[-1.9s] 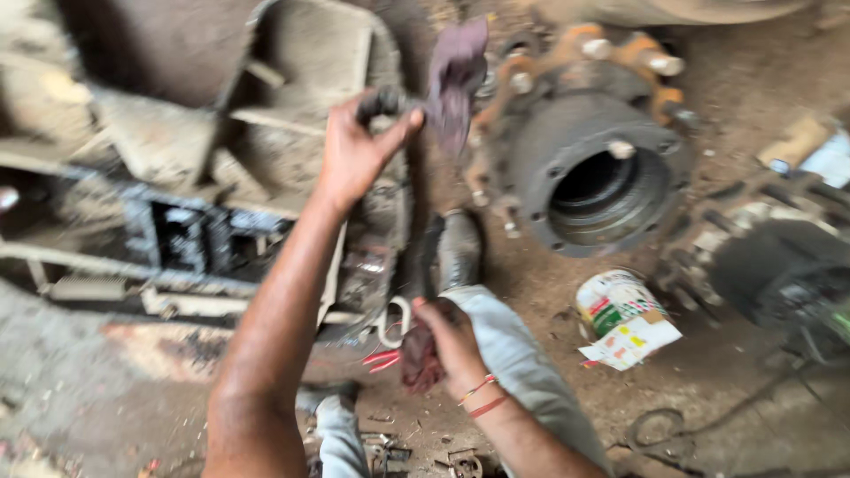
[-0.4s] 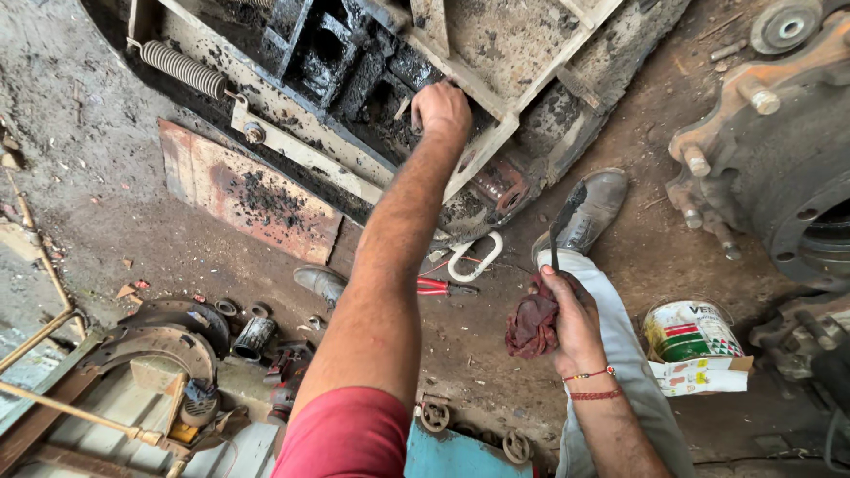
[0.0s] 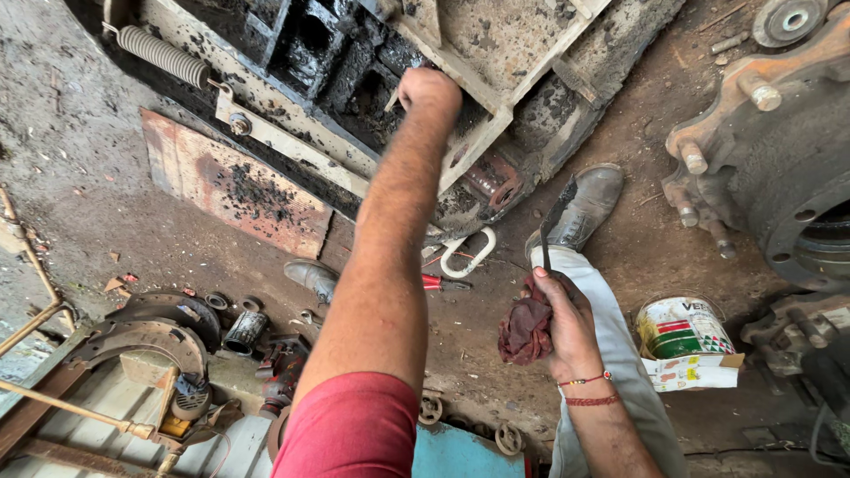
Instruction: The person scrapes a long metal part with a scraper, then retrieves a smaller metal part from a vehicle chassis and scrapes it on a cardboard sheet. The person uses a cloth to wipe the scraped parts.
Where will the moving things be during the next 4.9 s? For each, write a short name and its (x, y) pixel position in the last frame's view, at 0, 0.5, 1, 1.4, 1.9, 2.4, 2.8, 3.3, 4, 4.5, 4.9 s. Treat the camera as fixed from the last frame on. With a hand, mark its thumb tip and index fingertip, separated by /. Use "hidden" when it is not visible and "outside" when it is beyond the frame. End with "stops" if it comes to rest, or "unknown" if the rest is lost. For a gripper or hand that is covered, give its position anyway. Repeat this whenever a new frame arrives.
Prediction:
bent flat metal scraper: (546, 231) (556, 228) (548, 224) (545, 219) (541, 220) (544, 227) (547, 228) (544, 225) (529, 224) (491, 231) (446, 265)
maroon rag: (526, 327) (536, 326) (531, 322) (524, 321) (527, 324) (529, 329) (529, 327) (527, 325) (518, 318) (512, 321) (490, 332)
greyish-purple rag: hidden hidden (412, 62) (394, 50) (417, 61) (434, 73) (447, 83) (443, 95) (429, 201) (413, 312) (371, 329)
greasy wedge-shaped metal part: (392, 50) (384, 45) (389, 48) (370, 38) (390, 49) (397, 67) (411, 63) (408, 73) (437, 160) (390, 280) (347, 309)
left hand: (421, 117)/(421, 95) (427, 102)/(418, 93) (423, 104)/(413, 96) (414, 90)/(412, 85) (439, 103)/(430, 97) (435, 114)/(430, 110) (466, 114)/(457, 108) (459, 126)/(446, 125) (437, 209)/(416, 212) (392, 310)/(407, 304) (351, 331)/(369, 325)
right hand: (543, 275)/(534, 275) (553, 272)/(545, 273) (544, 266)/(535, 269) (541, 268)/(532, 271) (539, 269)/(531, 272) (540, 275)/(532, 276) (542, 274)/(533, 276) (540, 271)/(533, 277) (525, 268)/(523, 277) (495, 283)/(503, 274) (468, 312)/(471, 300)

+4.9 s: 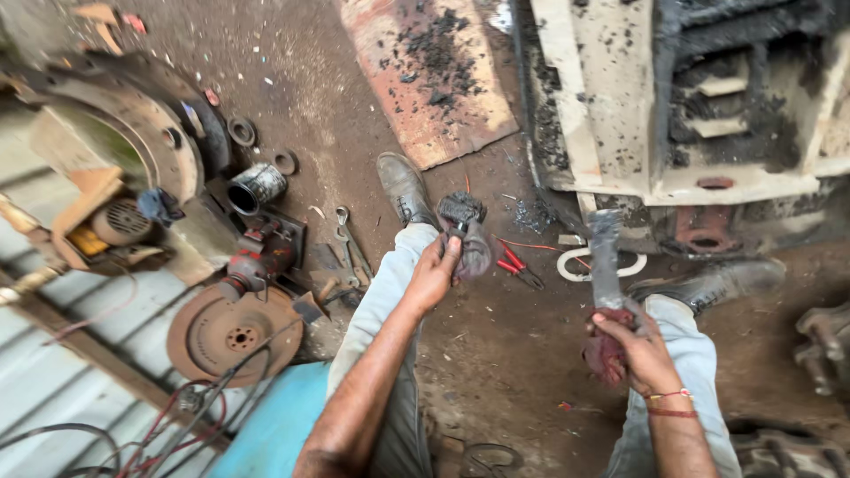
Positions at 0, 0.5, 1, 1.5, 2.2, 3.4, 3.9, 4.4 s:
bent flat metal scraper: (604, 263) (464, 145) (427, 143) (460, 127) (409, 59) (430, 148) (456, 115) (505, 86)
maroon rag: (606, 351) hidden hidden hidden hidden hidden hidden (506, 152)
greyish-purple rag: (474, 252) (442, 181) (443, 159) (457, 160) (417, 178) (428, 177) (432, 184) (432, 189)
greasy wedge-shaped metal part: (461, 211) (432, 143) (436, 130) (443, 123) (422, 145) (444, 139) (441, 143) (443, 147)
left hand: (458, 240)/(465, 243) (429, 176)/(428, 167) (438, 163)/(432, 158) (453, 177)/(446, 169) (413, 177)/(408, 164) (430, 190)/(425, 176) (430, 191)/(423, 174) (431, 193)/(425, 182)
right hand: (598, 320)/(597, 308) (469, 184)/(481, 161) (427, 174)/(445, 156) (461, 145)/(490, 158) (419, 99)/(431, 86) (433, 176)/(448, 178) (470, 140)/(479, 142) (509, 118)/(515, 130)

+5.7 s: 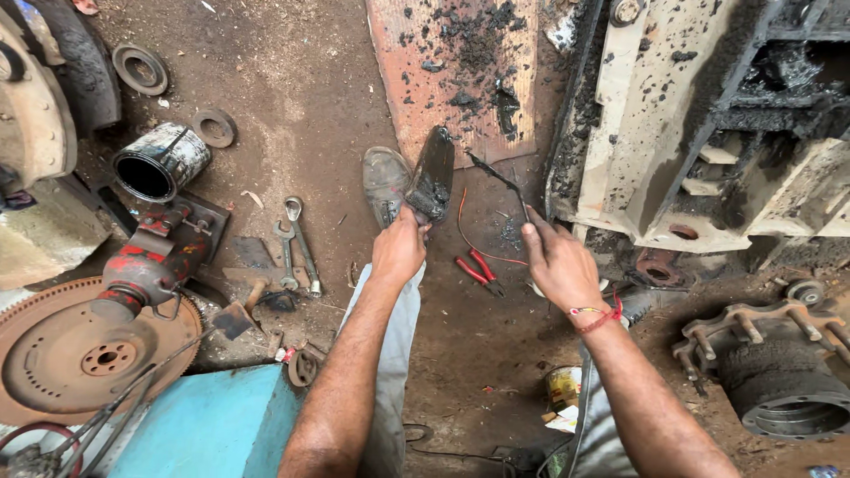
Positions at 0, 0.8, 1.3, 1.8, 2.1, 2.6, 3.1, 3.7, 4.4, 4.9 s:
bent flat metal scraper: (510, 185) (473, 140) (490, 187) (507, 155) (498, 202) (509, 165) (509, 203) (501, 178) (499, 181) (463, 199)
maroon rag: hidden hidden hidden hidden hidden hidden hidden (514, 266) (514, 273) (523, 251)
greyish-purple rag: (417, 219) (422, 222) (428, 213) (433, 203) (438, 195) (441, 192) (438, 184) (401, 186) (399, 185) (410, 194)
greasy wedge-shaped metal part: (433, 173) (434, 174) (439, 166) (442, 160) (439, 159) (440, 155) (436, 154) (408, 154) stops
left hand: (420, 228)/(406, 214) (419, 230)/(404, 203) (426, 226)/(413, 206) (434, 216)/(420, 204) (441, 210)/(424, 200) (442, 208)/(425, 201) (439, 193)/(419, 185) (418, 197)/(390, 191) (410, 200)/(383, 182) (421, 193)/(401, 190)
right hand: (527, 227)/(531, 211) (491, 164)/(496, 171) (512, 223)/(521, 229) (527, 185)/(532, 182) (515, 251)/(522, 222) (523, 214)/(535, 192) (527, 255)/(540, 224) (516, 227)/(509, 241) (515, 227)/(509, 243) (482, 238)/(481, 244)

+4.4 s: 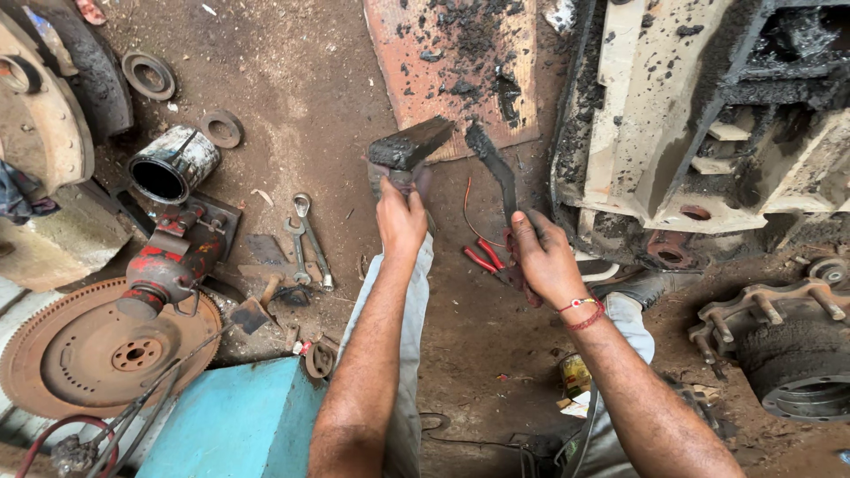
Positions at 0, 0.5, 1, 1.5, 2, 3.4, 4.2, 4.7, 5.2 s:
bent flat metal scraper: (501, 170) (465, 190) (454, 150) (484, 151) (478, 158) (637, 285) (577, 361) (548, 387) (483, 293)
maroon rag: (518, 263) (528, 241) (537, 224) (499, 214) (485, 221) (618, 416) (536, 439) (497, 458) (484, 340)
greyish-purple rag: (402, 179) (413, 188) (405, 188) (404, 195) (395, 191) (467, 188) (424, 165) (420, 161) (399, 136)
greasy wedge-shaped metal part: (410, 143) (414, 148) (410, 145) (415, 156) (408, 153) (451, 150) (440, 147) (437, 148) (416, 117)
left hand: (413, 194)/(386, 177) (424, 186)/(405, 184) (419, 192)/(400, 184) (415, 200)/(390, 189) (407, 199)/(382, 187) (455, 199)/(453, 194) (429, 184)/(413, 168) (414, 184)/(401, 170) (408, 152)/(388, 139)
right hand: (517, 216)/(512, 233) (484, 228)/(484, 235) (466, 177)/(473, 190) (500, 185)/(498, 188) (491, 189)/(485, 204) (625, 351)/(614, 356) (578, 407)/(536, 414) (537, 429)/(497, 438) (466, 319)/(472, 314)

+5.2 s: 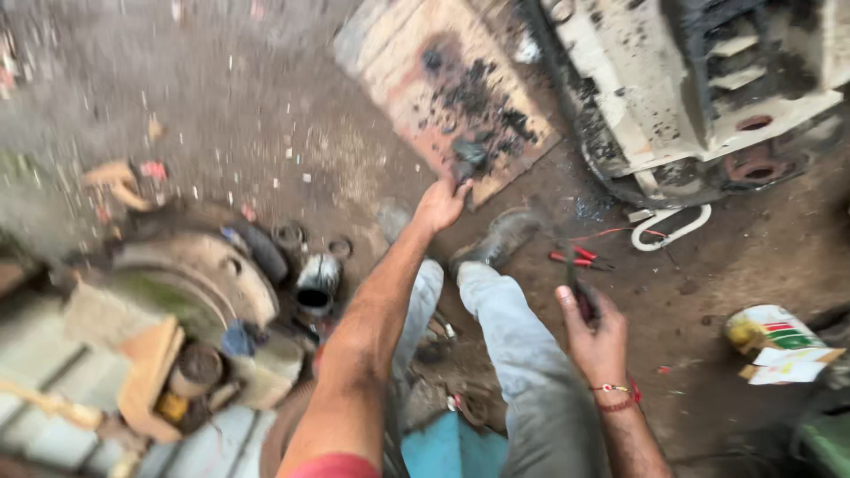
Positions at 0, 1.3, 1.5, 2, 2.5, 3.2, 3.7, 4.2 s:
bent flat metal scraper: (571, 266) (462, 125) (458, 127) (461, 123) (469, 125) (471, 126) (463, 125) (462, 121)
maroon rag: (588, 305) (556, 151) (551, 154) (559, 154) (565, 153) (561, 153) (543, 141) (541, 140)
greyish-purple rag: (461, 173) (412, 105) (414, 100) (419, 101) stops
greasy wedge-shaped metal part: (467, 153) (374, 72) (372, 64) (377, 63) (379, 67) stops
left hand: (472, 181)/(455, 179) (420, 117)/(410, 115) (421, 115)/(409, 110) (421, 127)/(408, 109) stops
right hand: (563, 292)/(571, 287) (475, 150)/(500, 139) (472, 154)/(493, 138) (479, 150)/(501, 134) (486, 151)/(510, 138) (479, 150)/(502, 132) (475, 145)/(494, 128) (475, 140)/(495, 128)

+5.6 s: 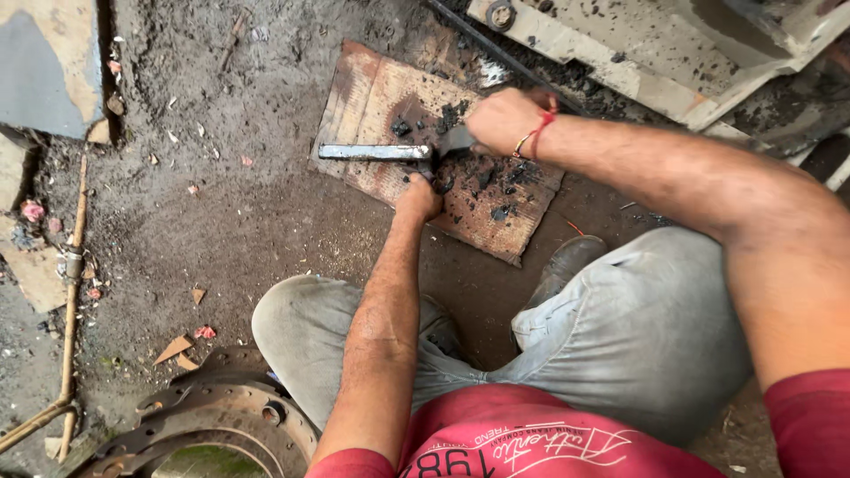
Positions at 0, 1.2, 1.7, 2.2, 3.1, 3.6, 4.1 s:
bent flat metal scraper: (456, 138) (494, 119) (496, 138) (475, 146) (474, 119) (478, 138) (460, 124)
maroon rag: (542, 101) hidden hidden (558, 171) (557, 140) (567, 190) (549, 141)
greyish-purple rag: (426, 171) (438, 162) (442, 164) (445, 160) stops
greasy wedge-shaped metal part: (376, 153) (384, 145) (390, 146) stops
left hand: (433, 192)/(413, 177) (445, 191)/(424, 176) (452, 183)/(428, 170) (451, 182)/(433, 175) (453, 184)/(427, 166) (450, 175)/(442, 173) (450, 175)/(432, 167)
right hand: (483, 129)/(491, 127) (498, 138)/(510, 125) (516, 159)/(533, 157) (497, 146)/(526, 166) (483, 127)/(512, 118) (494, 158)/(531, 168) (478, 128)/(511, 122)

